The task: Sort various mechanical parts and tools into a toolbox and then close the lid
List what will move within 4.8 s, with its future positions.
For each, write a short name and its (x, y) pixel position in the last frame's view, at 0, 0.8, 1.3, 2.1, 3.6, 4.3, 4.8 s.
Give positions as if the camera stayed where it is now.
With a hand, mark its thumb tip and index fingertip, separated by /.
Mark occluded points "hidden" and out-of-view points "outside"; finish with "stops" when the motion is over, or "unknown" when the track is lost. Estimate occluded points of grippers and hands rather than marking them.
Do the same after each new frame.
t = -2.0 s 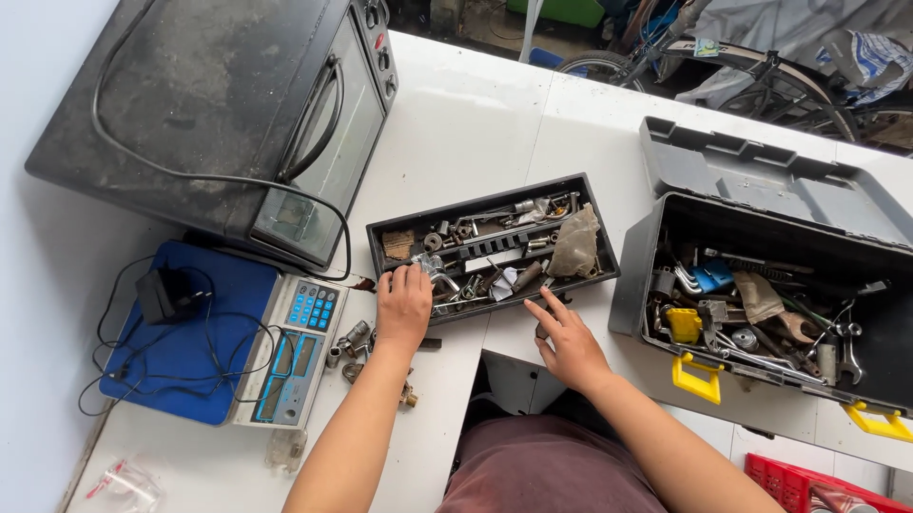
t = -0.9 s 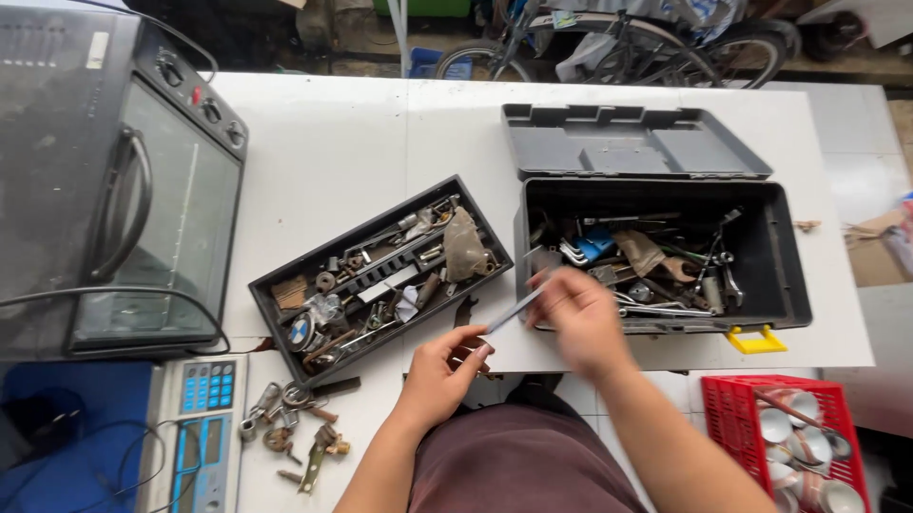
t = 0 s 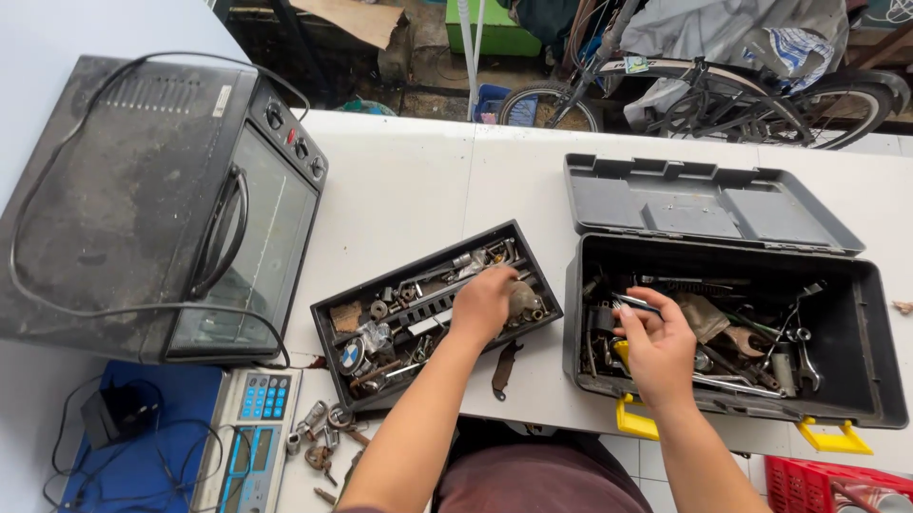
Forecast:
beige plastic bag of parts: (522, 301) (354, 286) (360, 274) stops
long steel rod: (478, 281) (446, 285) (446, 285) hidden hidden hidden hidden
short chrome tool: (636, 304) (653, 292) stops
small clear plastic bag: hidden hidden hidden hidden (547, 264) (461, 260) (461, 260)
left hand: (508, 286)/(518, 276) (336, 311)/(332, 284) (413, 284)/(421, 278) (429, 277)/(429, 272) (440, 255)/(443, 254) (410, 431)/(407, 428) (353, 502)/(339, 495)
right hand: (625, 308)/(635, 291) (490, 253)/(477, 242) (490, 258)/(487, 264) (470, 266)/(473, 266) (581, 265)/(577, 264) (444, 311)/(440, 302) (359, 436)/(349, 423)

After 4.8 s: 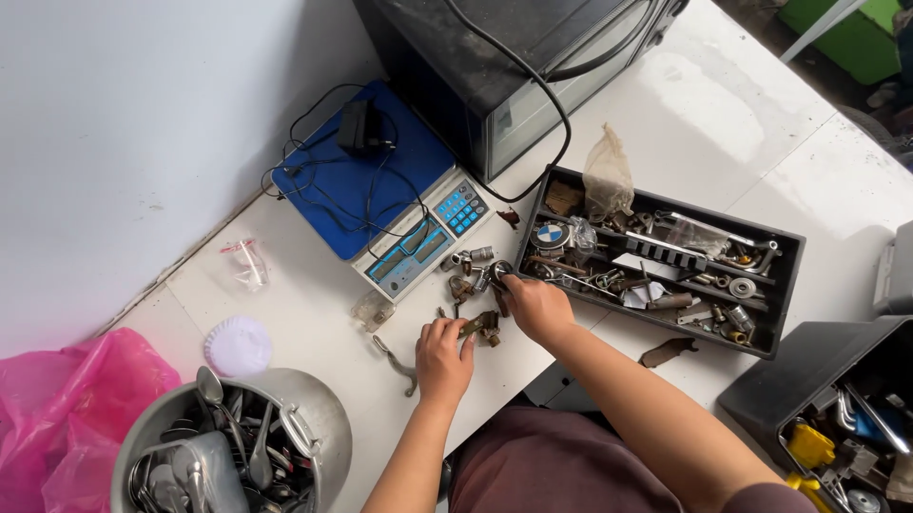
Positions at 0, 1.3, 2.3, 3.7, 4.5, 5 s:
silver forked bracket: (398, 366) (398, 366) (398, 366) (415, 364) (596, 333) (592, 274)
rusty curved metal plate: (666, 352) (654, 370) (694, 303) stops
dark perforated metal bar: hidden (546, 318) (603, 364) hidden hidden hidden
left hand: (470, 340)/(465, 326) (538, 318)/(544, 311) (589, 373)/(576, 351) (447, 380)/(437, 377) (609, 345)/(628, 311) (494, 336)/(486, 315)
right hand: (510, 300)/(507, 283) (658, 380)/(675, 368) (620, 372)/(616, 356) (565, 326)/(578, 322) (612, 321)/(603, 309) (600, 320)/(604, 290)

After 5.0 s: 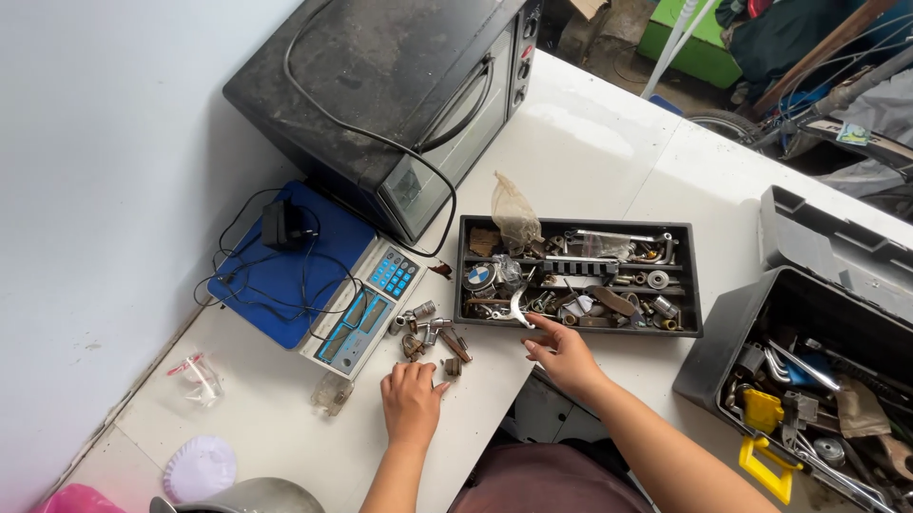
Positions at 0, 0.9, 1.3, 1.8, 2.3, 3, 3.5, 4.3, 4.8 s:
olive green metal bracket: (432, 372) (586, 333) (659, 263) stops
chrome swivel socket: hidden hidden hidden (433, 330) (433, 330) (433, 330) (433, 330) (427, 333) (478, 338)
rusty metal shaft: (454, 345) (454, 345) (454, 345) (454, 345) (462, 353) (474, 359) (463, 357) hidden hidden
small brass fitting: (452, 368) (464, 366) (470, 365) (537, 373) hidden hidden hidden hidden hidden
left hand: (445, 388)/(432, 370) (488, 361)/(467, 341) (483, 368)/(480, 353) (544, 389)/(535, 355) (463, 366)/(470, 350) (465, 364)/(461, 364) (389, 375)/(390, 374) (377, 385)/(385, 390) (411, 364)/(420, 364)
right hand: (528, 345)/(526, 316) (586, 327)/(585, 325) (556, 356)/(554, 353) (544, 376)/(539, 366) (633, 319)/(641, 323) (485, 360)/(477, 352) (470, 367)/(471, 356) (441, 355)/(421, 348) (484, 334)/(478, 328)

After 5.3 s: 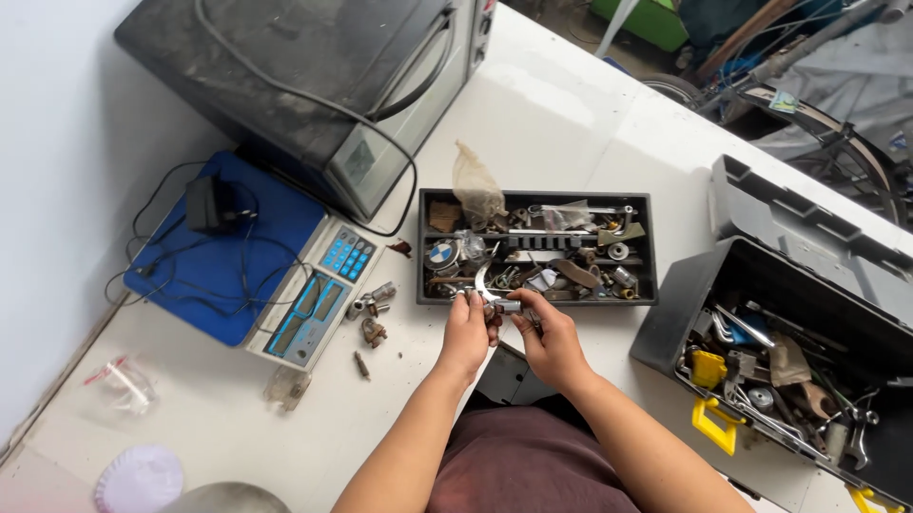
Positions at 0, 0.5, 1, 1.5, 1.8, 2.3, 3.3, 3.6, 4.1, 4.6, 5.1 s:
chrome swivel socket: (502, 305) (537, 205) (504, 213) stops
chrome socket: (382, 292) (382, 292) (382, 292) (382, 292) (382, 292) (382, 292) (490, 277) (519, 285) hidden hidden hidden
rusty brass fitting: (372, 332) (372, 332) (372, 332) (372, 332) (372, 332) (372, 332) (372, 332) (372, 332) (372, 332) (370, 343) (402, 325)
left hand: (474, 292)/(484, 305) (471, 244)/(474, 252) (471, 234)/(474, 232) (455, 230)/(459, 232) (443, 226)/(446, 205) (365, 342)/(359, 334) (402, 326)/(398, 321) (466, 290)/(457, 273) (371, 353)/(343, 333) (376, 355)/(358, 334) (405, 335)/(400, 313)
right hand: (518, 316)/(510, 296) (545, 210)/(549, 201) (517, 208)/(514, 177) (505, 215)/(515, 185) (528, 220)/(530, 206) (445, 290)/(439, 282) (488, 290)/(485, 270) (507, 292)/(510, 269) (378, 334)/(363, 323) (386, 338)/(370, 327) (457, 305)/(459, 298)

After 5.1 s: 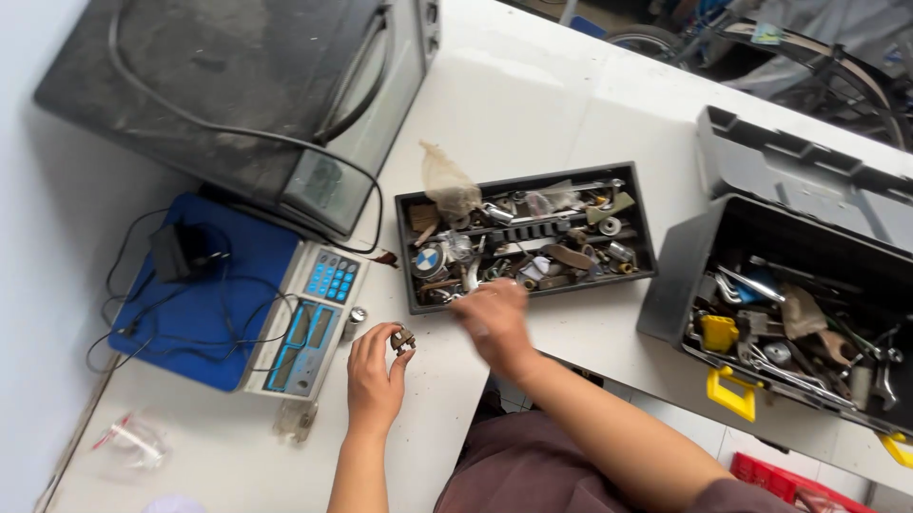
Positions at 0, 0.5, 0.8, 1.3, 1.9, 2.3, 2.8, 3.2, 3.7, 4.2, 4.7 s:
beige plastic bag of parts: (449, 184) (449, 184) (449, 184) (449, 184) (449, 184) (449, 184) (449, 184) (470, 197) (450, 220) (448, 215) (609, 241)
rusty brass fitting: (402, 341) (555, 324) (582, 297) (617, 221) hidden hidden hidden hidden hidden hidden hidden
short steel socket: (354, 321) (354, 321) (354, 321) (354, 321) (349, 319) (392, 313) (501, 270) hidden hidden hidden hidden
left hand: (406, 350)/(398, 329) (562, 340)/(558, 313) (559, 332)/(553, 301) (404, 334)/(398, 321) (340, 350)/(338, 350) (346, 354)/(352, 341) (444, 232)/(444, 215) (478, 199)/(481, 187) (543, 250)/(534, 220) (529, 254)/(524, 246) (504, 288)/(492, 280)
right hand: (453, 313)/(454, 306) (567, 317)/(560, 301) (577, 302)/(587, 288) (548, 288)/(549, 279) (359, 335)/(344, 332) (386, 323)/(384, 314) (502, 270)/(499, 260) (594, 303)/(592, 298) (596, 306)/(591, 303) (589, 303)/(585, 299) (588, 313)/(582, 308)

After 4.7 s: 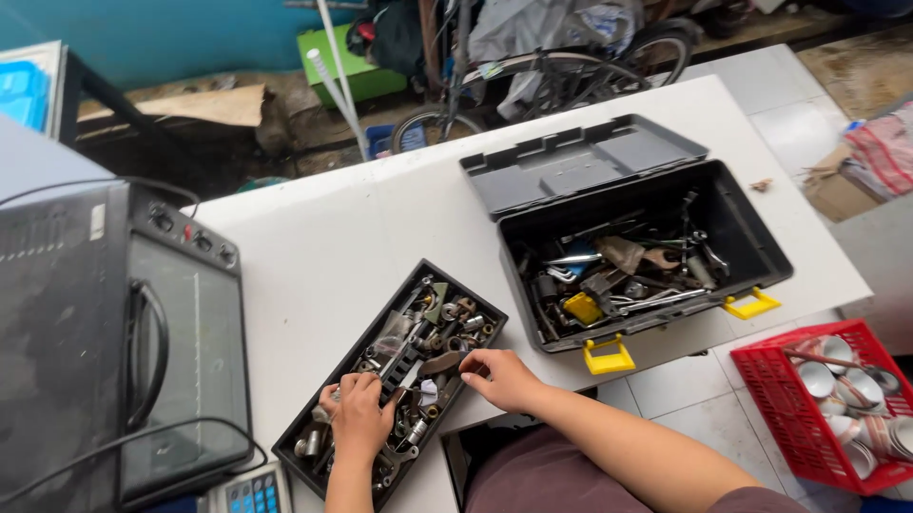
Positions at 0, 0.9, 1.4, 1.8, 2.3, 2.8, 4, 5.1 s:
black tool tray: (392, 385) (357, 415) (516, 321) (666, 261) (679, 240) (668, 244) (663, 234) (616, 256)
black toolbox with grey lid and yellow latches: (639, 256) (639, 256) (639, 256) (639, 256) (639, 256) (639, 256) (633, 235) (604, 261)
left hand: (396, 397)/(384, 397) (329, 434)/(339, 396) (478, 329)/(493, 297) (622, 276)/(639, 246) (634, 253)/(648, 230) (626, 260)/(637, 239) (532, 302)/(508, 280) (474, 197)/(457, 212)
right hand: (464, 376)/(460, 373) (363, 407)/(358, 390) (515, 315)/(500, 298) (650, 270)/(630, 252) (655, 249)/(647, 232) (651, 254)/(641, 238) (753, 240)/(760, 195) (674, 148)/(670, 159)

